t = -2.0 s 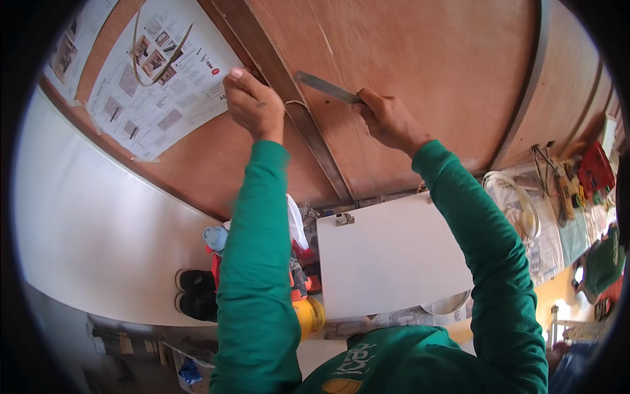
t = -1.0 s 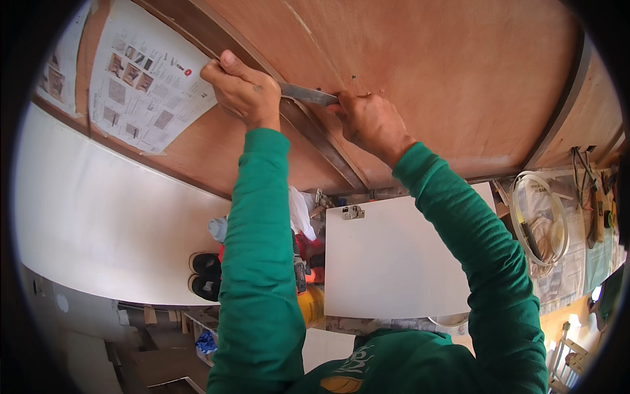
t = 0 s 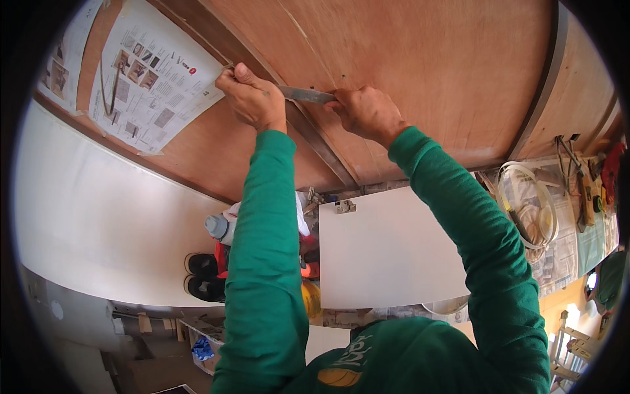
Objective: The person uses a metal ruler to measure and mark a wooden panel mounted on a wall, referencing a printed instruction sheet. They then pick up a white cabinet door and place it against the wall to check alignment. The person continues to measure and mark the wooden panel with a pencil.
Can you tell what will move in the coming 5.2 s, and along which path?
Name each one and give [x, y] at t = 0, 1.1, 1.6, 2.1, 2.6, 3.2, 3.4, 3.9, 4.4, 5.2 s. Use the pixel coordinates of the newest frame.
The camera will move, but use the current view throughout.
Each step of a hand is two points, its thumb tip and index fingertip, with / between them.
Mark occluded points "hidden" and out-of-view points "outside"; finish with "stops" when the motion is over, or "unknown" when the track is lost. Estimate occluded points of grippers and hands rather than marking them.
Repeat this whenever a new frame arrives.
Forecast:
flat metal ruler: [306, 96] [304, 98] [309, 99] [314, 106] [314, 105] [314, 111] [311, 114] [375, 117] [512, 241] [507, 269]
white cabinet door: [392, 248] [392, 248] [392, 248] [392, 248] [392, 248] [392, 248] [392, 248] [392, 248] [408, 242] [427, 255]
metal cabinet hinge: [345, 207] [345, 207] [345, 207] [345, 207] [345, 207] [345, 207] [345, 207] [345, 207] [345, 207] [345, 189]
left hand: [240, 61]/[234, 72] [277, 82]/[262, 100] [280, 86]/[266, 97] [287, 90]/[268, 103] [284, 92]/[269, 101] [286, 97]/[269, 105] [290, 93]/[267, 97] [272, 125]/[265, 127] [339, 234]/[316, 233] [321, 212]/[320, 216]
right hand: [331, 105]/[333, 98] [326, 117]/[336, 116] [329, 110]/[337, 107] [330, 125]/[344, 125] [337, 118]/[343, 115] [335, 128]/[343, 125] [338, 134]/[335, 132] [404, 150]/[396, 139] [507, 255]/[507, 263] [502, 290]/[501, 296]

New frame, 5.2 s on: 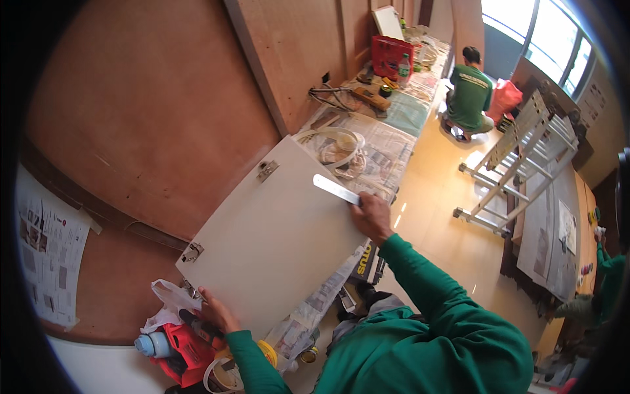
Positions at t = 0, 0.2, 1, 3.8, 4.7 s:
flat metal ruler: [339, 191] [410, 219] hidden hidden [421, 88]
white cabinet door: [276, 241] [313, 246] [478, 203] [357, 55] [305, 87]
metal cabinet hinge: [192, 252] [222, 245] [504, 163] hidden hidden
left hand: [200, 286]/[207, 293] [222, 290]/[225, 289] [481, 176]/[463, 175] [355, 14]/[336, 6] [310, 33]/[286, 35]
right hand: [352, 203]/[359, 207] [415, 223]/[417, 231] [525, 240]/[517, 251] [375, 90]/[379, 88] [426, 91]/[429, 91]

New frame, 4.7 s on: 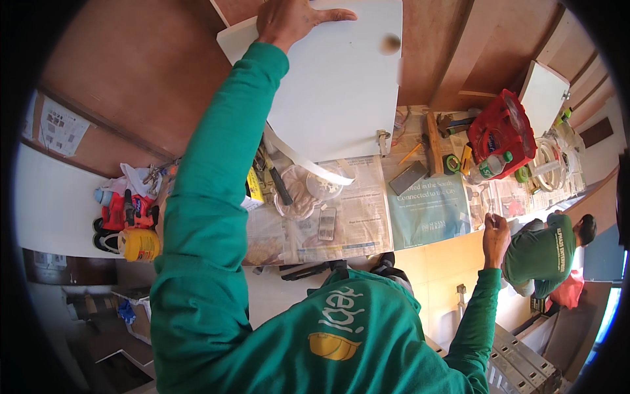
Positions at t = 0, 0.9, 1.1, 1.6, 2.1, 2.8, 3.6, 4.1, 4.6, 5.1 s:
flat metal ruler: [489, 205] [480, 260] [477, 271] [476, 273] [401, 294] [276, 341] [347, 332] [342, 333] [340, 336] [336, 337]
white cabinet door: [325, 84] [334, 81] [335, 78] [327, 76] [326, 116] stops
left hand: [352, 15]/[314, 2] [352, 15]/[329, 1] [342, 13]/outside [321, 9]/outside [257, 240]/[246, 234] [276, 338]/[288, 336] [345, 326]/[346, 328] [342, 329]/[342, 331] [340, 329]/[339, 331] [338, 331]/[337, 334]
right hand: [488, 215]/[494, 216] [478, 280]/[479, 283] [470, 283]/[471, 287] [469, 286]/[468, 288] [405, 304]/[412, 304] [324, 331]/[329, 327] [370, 278]/[370, 269] [367, 282]/[368, 274] [368, 285]/[369, 276] [368, 287]/[371, 280]

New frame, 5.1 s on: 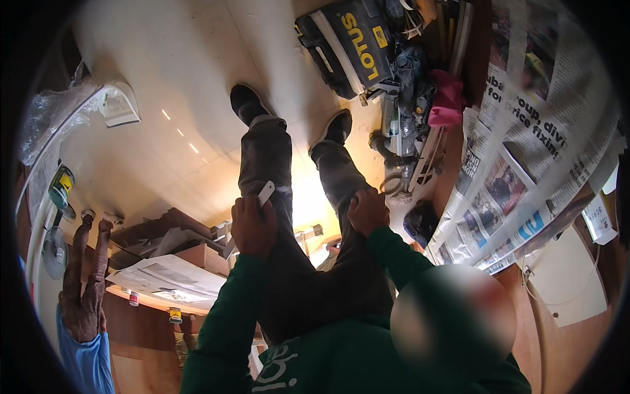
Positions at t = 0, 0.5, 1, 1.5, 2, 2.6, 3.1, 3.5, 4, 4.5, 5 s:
flat metal ruler: [254, 209] [256, 295] outside [213, 61] [214, 63] [227, 66] [219, 113] [216, 154] [216, 204] [189, 213] [192, 217]
metal cabinet hinge: hidden hidden hidden hidden hidden [355, 176] [483, 284] [479, 257] hidden hidden hidden
left hand: [269, 207]/[259, 206] [253, 288]/[250, 283] [283, 8]/outside [235, 48]/[228, 42] [238, 52]/[232, 46] [272, 68]/[264, 62] [234, 140]/[228, 131] [220, 197]/[221, 177] [246, 211]/[241, 190] [219, 213]/[204, 200] [218, 222]/[200, 206]
right hand: [352, 201]/[359, 196] [345, 224]/[351, 227] [380, 143]/[387, 137] [428, 51]/[438, 51] [433, 55]/[438, 58] [350, 203]/[368, 193] [477, 279]/[480, 285] [481, 250]/[481, 255] [360, 199]/[361, 193] [319, 72]/[311, 69] [332, 70]/[334, 64]

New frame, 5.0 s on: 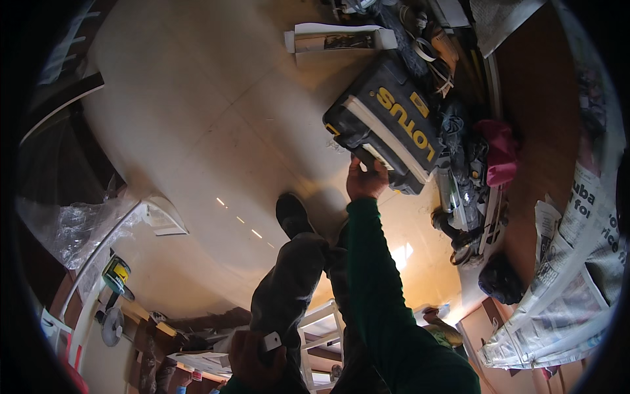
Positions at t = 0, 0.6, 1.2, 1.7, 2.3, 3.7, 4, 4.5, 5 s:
flat metal ruler: [254, 348] [265, 347] [264, 343] [269, 338] [234, 309] hidden hidden hidden hidden
black Lotus tool case: [384, 125] [379, 141] [369, 155] [400, 157] [461, 72] hidden hidden hidden hidden
left hand: [282, 350]/[261, 337] [286, 349]/[271, 337] [286, 348]/[273, 333] [288, 344]/[275, 328] [269, 309]/[253, 296] unknown
right hand: [378, 160]/[377, 151] [374, 186]/[375, 175] [361, 207]/[363, 188] [385, 223]/[391, 200] [429, 73]/[414, 68] unknown

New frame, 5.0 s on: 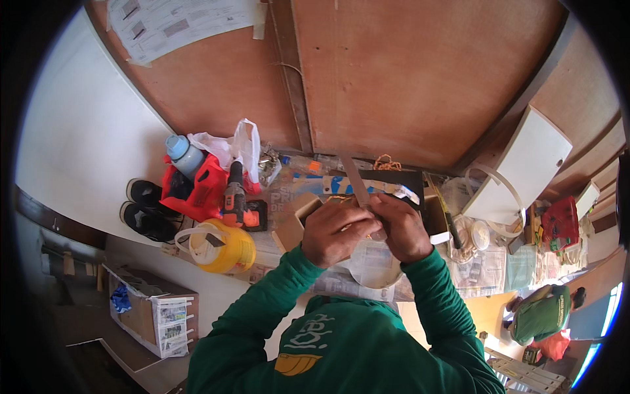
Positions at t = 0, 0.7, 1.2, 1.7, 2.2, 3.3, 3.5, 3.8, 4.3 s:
flat metal ruler: [358, 189] [338, 95] [314, 81] [315, 84] [307, 88] [304, 94] [309, 94] [310, 97] [301, 101]
left hand: [366, 227]/[374, 219] [284, 57]/[258, 46] [297, 64]/[279, 59] [297, 67]/[278, 62] [296, 68]/[273, 66] [292, 75]/[272, 76] [293, 78]/[274, 80] [293, 80]/[275, 83] [288, 84]/[270, 85]
right hand: [377, 202]/[364, 207] [357, 120]/[362, 121] [340, 99]/[345, 99] [337, 104]/[341, 104] [321, 113]/[328, 112] [316, 116]/[322, 116] [324, 113]/[332, 112] [324, 117]/[332, 118] [315, 120]/[322, 121]

